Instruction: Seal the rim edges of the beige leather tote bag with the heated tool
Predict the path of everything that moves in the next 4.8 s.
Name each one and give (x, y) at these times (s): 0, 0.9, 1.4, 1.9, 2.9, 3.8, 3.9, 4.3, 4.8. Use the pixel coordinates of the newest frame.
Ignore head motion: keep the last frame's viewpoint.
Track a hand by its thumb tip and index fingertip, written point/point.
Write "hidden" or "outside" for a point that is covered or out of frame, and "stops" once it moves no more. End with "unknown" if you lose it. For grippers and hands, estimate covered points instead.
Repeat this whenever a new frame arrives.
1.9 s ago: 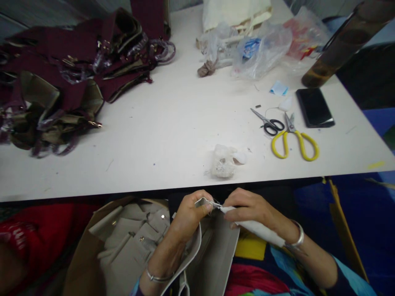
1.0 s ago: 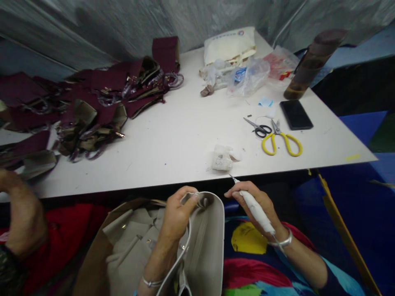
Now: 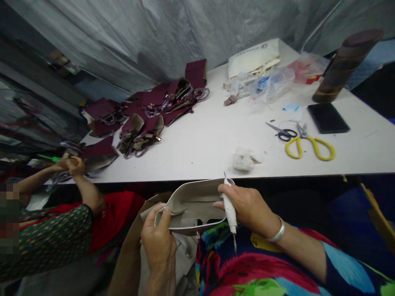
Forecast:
beige leather tote bag: (194, 207) (201, 212) (202, 212) (200, 227) (200, 233) (199, 206) (199, 202) (231, 203) (230, 204)
white wrapped heated edge tool: (230, 210) (240, 221) (239, 221) (243, 213) (251, 195) (283, 181) (286, 175) (274, 170) (265, 172)
left hand: (168, 205)/(165, 204) (172, 213)/(171, 211) (172, 215)/(169, 215) (156, 244)/(154, 246) (221, 200)/(236, 187) unknown
right hand: (217, 203)/(220, 194) (230, 211)/(221, 208) (229, 208)/(221, 205) unknown

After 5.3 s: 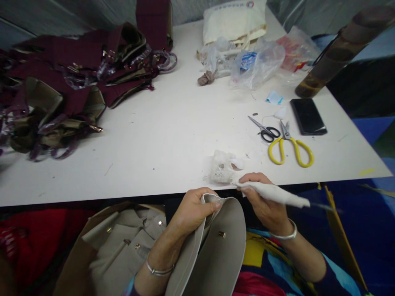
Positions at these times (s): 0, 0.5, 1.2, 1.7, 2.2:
beige leather tote bag: (209, 247) (210, 250) (212, 250) (211, 258) (213, 274)
white wrapped heated edge tool: (275, 193) (259, 186) (267, 206) (273, 221) (252, 235)
left hand: (224, 205)/(218, 204) (227, 209)/(222, 207) (225, 207)/(220, 208) (220, 208)/(215, 209) (226, 219)/(221, 219)
right hand: (240, 186)/(238, 184) (238, 187)/(236, 193) (237, 203)/(237, 208) (248, 204)/(243, 194) (225, 221)/(229, 213)

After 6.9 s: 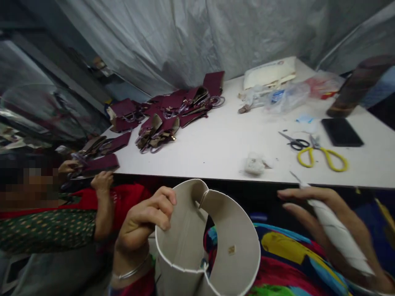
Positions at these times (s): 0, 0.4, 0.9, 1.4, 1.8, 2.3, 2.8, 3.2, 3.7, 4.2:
beige leather tote bag: (205, 240) (239, 231) (242, 226) (234, 228) (226, 227) (214, 232) (232, 228) (240, 218) (253, 207) (251, 203)
white wrapped heated edge tool: hidden (260, 206) (260, 203) (262, 208) (264, 206) (272, 216) (265, 206) (272, 201) (296, 178) (284, 174)
left hand: (164, 225)/(167, 235) (209, 216)/(214, 230) (216, 214)/(220, 228) (202, 223)/(204, 236) (198, 219)/(198, 231) (215, 181)/(229, 179) (247, 200)/(247, 190) (249, 188)/(246, 189) (256, 180)/(252, 183) (253, 178)/(251, 181)

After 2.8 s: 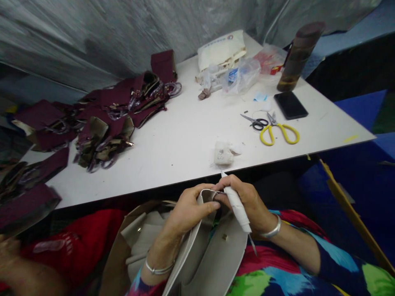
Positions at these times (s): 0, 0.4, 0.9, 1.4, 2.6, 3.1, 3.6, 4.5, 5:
beige leather tote bag: (207, 247) (215, 230) (227, 208) (225, 203) (226, 209) (228, 204) (226, 204) (222, 204) (223, 205)
white wrapped heated edge tool: (237, 207) (243, 199) (261, 165) (250, 163) (250, 154) (253, 160) (254, 146) (252, 145) (246, 153)
left hand: (220, 203)/(219, 190) (220, 188)/(218, 189) (226, 176)/(223, 179) (223, 173)/(222, 176) (227, 177)/(226, 179) (230, 180)/(228, 183) (223, 173)/(220, 177) (220, 171)/(217, 175) (219, 170)/(218, 175)
right hand: (217, 197)/(216, 192) (227, 187)/(224, 180) (238, 159)/(239, 157) (229, 161)/(229, 157) (233, 159)/(233, 165) (233, 168)/(238, 174) (236, 147)/(235, 151) (234, 147)/(234, 152) (229, 158)/(229, 163)

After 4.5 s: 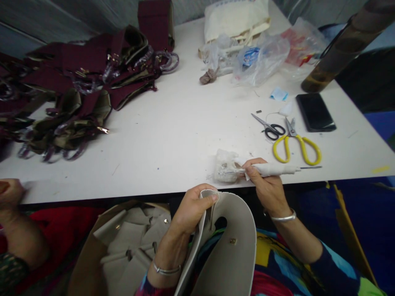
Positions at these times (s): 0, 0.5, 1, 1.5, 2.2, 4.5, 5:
white wrapped heated edge tool: (272, 169) (262, 181) (262, 201) (278, 199) (268, 176) hidden hidden
right hand: (246, 167)/(243, 172) (238, 185)/(236, 190) (232, 200)/(230, 200) (243, 188)/(242, 187) (241, 171)/(239, 171) unknown

